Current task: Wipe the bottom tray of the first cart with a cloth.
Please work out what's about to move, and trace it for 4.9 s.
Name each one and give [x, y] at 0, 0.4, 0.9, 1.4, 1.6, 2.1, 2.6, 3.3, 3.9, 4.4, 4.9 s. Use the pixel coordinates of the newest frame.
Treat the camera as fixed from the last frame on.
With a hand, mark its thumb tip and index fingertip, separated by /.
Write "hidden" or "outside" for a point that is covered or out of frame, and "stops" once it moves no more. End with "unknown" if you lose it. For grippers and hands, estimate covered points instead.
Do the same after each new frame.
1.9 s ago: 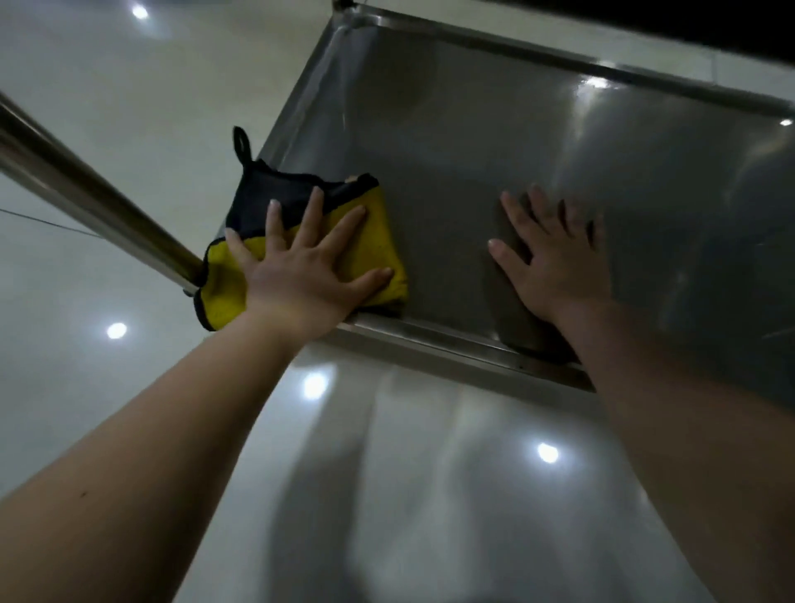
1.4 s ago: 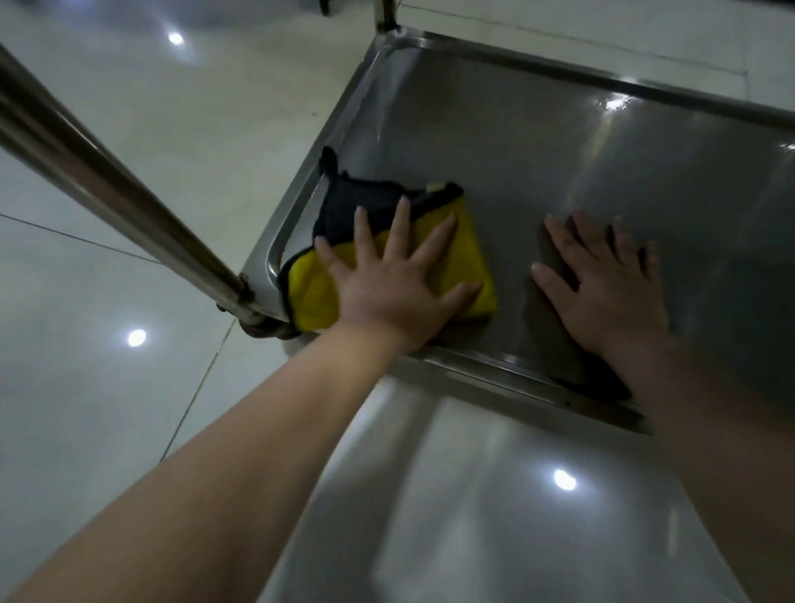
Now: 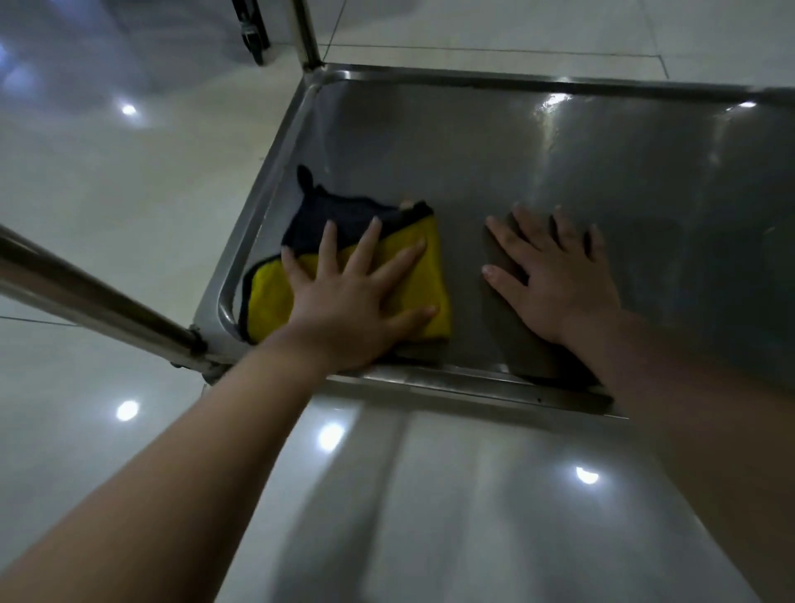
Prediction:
yellow and dark grey cleaning cloth: [350, 274] [358, 299] [457, 169] [473, 211] [496, 182] [481, 316] [546, 194] [541, 289] [618, 234] [552, 312] [718, 339]
left hand: [434, 304]/[420, 234] [449, 341]/[437, 261] [530, 197]/[515, 147] [553, 224]/[539, 178] [573, 207]/[555, 162] [580, 354]/[570, 282] [627, 226]/[613, 175] [627, 327]/[618, 258] [721, 249]/[674, 200] [630, 349]/[580, 280] [676, 346]/[670, 297]
right hand: [487, 265]/[492, 216] [593, 243]/[603, 207] [591, 249]/[602, 209] [590, 253]/[601, 212] [593, 251]/[606, 209] [662, 262]/[670, 221] [662, 259]/[668, 218] outside outside outside outside

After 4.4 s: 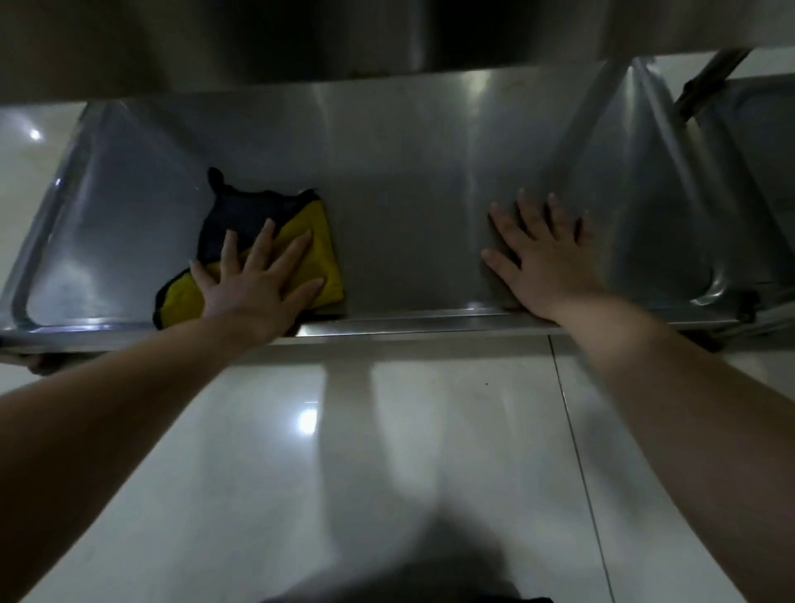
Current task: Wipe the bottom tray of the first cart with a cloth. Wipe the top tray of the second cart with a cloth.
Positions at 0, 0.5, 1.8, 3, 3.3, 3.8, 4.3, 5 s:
yellow and dark grey cleaning cloth: [258, 261] [388, 258] [400, 252] [25, 498] hidden hidden hidden hidden
left hand: [319, 278]/[301, 232] [349, 269]/[353, 233] [364, 219]/[377, 176] outside unknown
right hand: [485, 249]/[495, 205] [467, 226]/[464, 203] [442, 216]/[439, 194] [240, 492]/[142, 390] unknown

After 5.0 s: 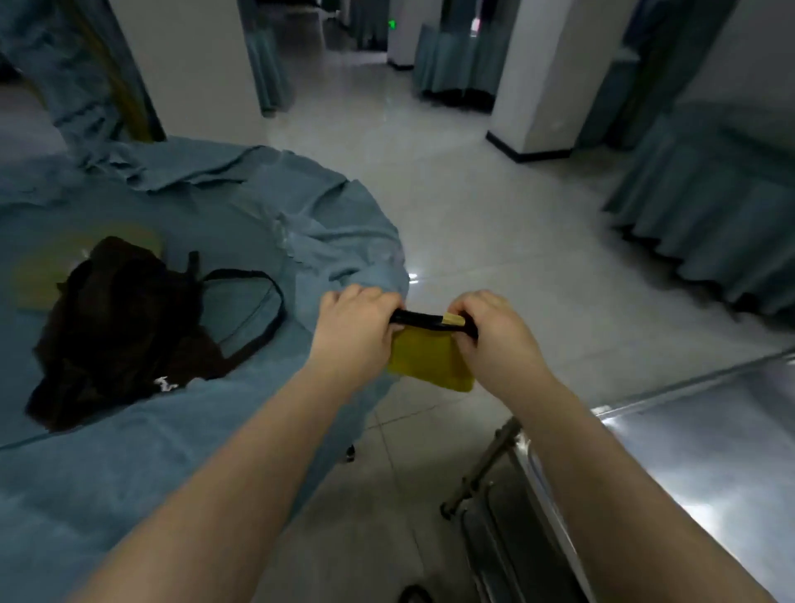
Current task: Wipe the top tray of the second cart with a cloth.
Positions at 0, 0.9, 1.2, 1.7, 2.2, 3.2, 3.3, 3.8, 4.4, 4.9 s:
yellow and dark grey cleaning cloth: [429, 348] [793, 305] outside [741, 358] [651, 316] [584, 456] [589, 450] [615, 508] [576, 476] [540, 492]
left hand: [393, 312]/[397, 305] outside outside [766, 352]/[767, 356] [673, 318]/[672, 324] [618, 465]/[619, 474] [640, 469]/[644, 481] [645, 487]/[668, 506] [638, 497]/[659, 518] [606, 517]/[623, 542]
right hand: [464, 333]/[453, 321] outside outside [743, 376]/[756, 365] [631, 319]/[648, 321] [590, 471]/[602, 479] [597, 452]/[611, 471] [635, 497]/[650, 526] [593, 470]/[610, 494] [563, 490]/[572, 518]

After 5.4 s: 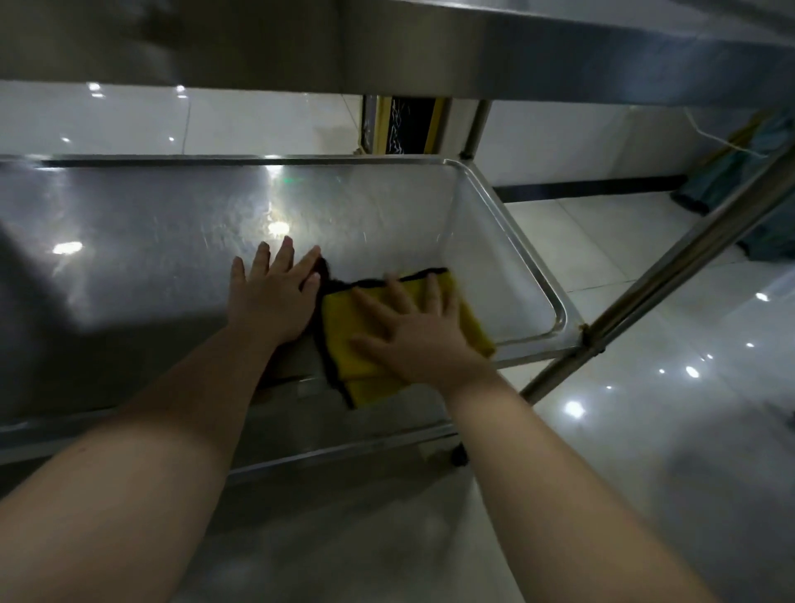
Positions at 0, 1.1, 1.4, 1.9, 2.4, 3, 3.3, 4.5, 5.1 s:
yellow and dark grey cleaning cloth: [400, 333] [474, 240] [511, 307] [498, 315] [265, 357] [261, 311] [422, 268] [429, 318] [167, 372]
left hand: [316, 273]/[315, 241] [330, 272]/[328, 240] [326, 274]/[323, 241] [320, 275]/[323, 253] [138, 316]/[151, 276] [153, 321]/[139, 270] [164, 323]/[151, 277] [177, 317]/[168, 275] [237, 361]/[220, 304]
right hand: [357, 336]/[362, 284] [438, 236]/[450, 204] [477, 304]/[479, 265] [458, 327]/[465, 283] [208, 371]/[224, 311] [204, 314]/[227, 264] [383, 265]/[412, 235] [379, 309]/[410, 270] [298, 325]/[301, 287]

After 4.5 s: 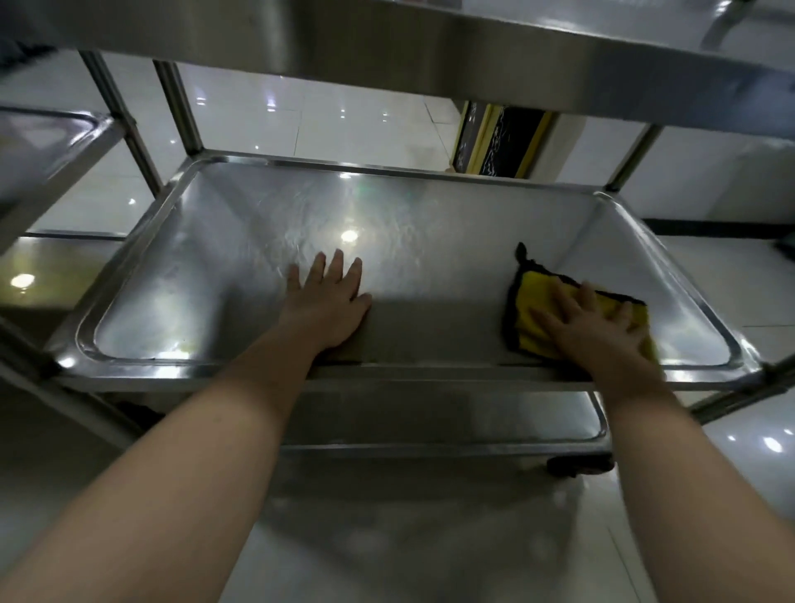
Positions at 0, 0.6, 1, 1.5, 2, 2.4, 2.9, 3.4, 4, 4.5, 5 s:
yellow and dark grey cleaning cloth: [578, 321] [364, 332] [341, 317] [342, 314] [349, 318] [225, 311] [169, 317] [181, 330] [141, 326] [152, 340] [139, 338]
left hand: [362, 289]/[354, 254] [425, 331]/[408, 282] [401, 300]/[368, 260] [407, 299]/[374, 259] [411, 314]/[384, 268] [302, 290]/[257, 262] [246, 293]/[198, 268] [257, 339]/[234, 285] [219, 302]/[199, 260] [227, 343]/[218, 288] [217, 341]/[207, 285]
right hand: [532, 307]/[558, 277] [460, 310]/[460, 279] [444, 314]/[453, 279] [443, 312]/[449, 278] [439, 309]/[446, 277] [435, 309]/[441, 277] [435, 310]/[442, 278] [436, 313]/[443, 279] [270, 287]/[278, 252] [274, 284]/[281, 250] [269, 278]/[280, 245]

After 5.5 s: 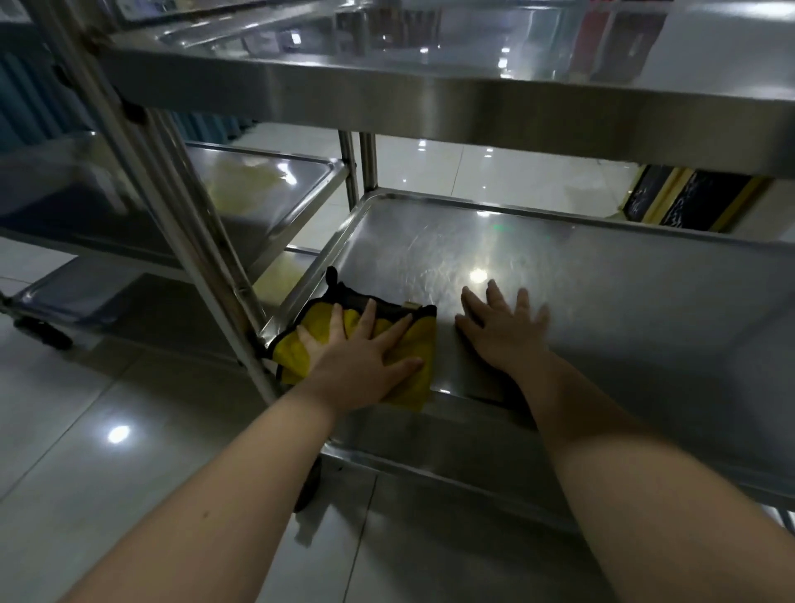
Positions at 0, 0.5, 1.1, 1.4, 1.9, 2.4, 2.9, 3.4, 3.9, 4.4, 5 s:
yellow and dark grey cleaning cloth: [356, 348] [348, 305] [392, 315] [395, 335] [445, 351] [613, 376] [587, 313] [533, 348] [467, 362] [453, 365] [538, 373]
left hand: [418, 356]/[410, 308] [407, 303]/[393, 268] [459, 306]/[429, 274] [462, 347]/[433, 303] [515, 368]/[489, 317] [708, 409]/[670, 352] [669, 321]/[622, 283] [618, 349]/[568, 308] [550, 359]/[495, 315] [532, 373]/[480, 321] [625, 390]/[577, 334]
right hand: [458, 314]/[462, 288] [588, 360]/[592, 326] [590, 352]/[595, 320] [594, 356]/[597, 322] [618, 350]/[612, 327] [732, 394]/[734, 354] [717, 386]/[722, 348] [720, 388]/[724, 350] [713, 396]/[717, 357] outside outside

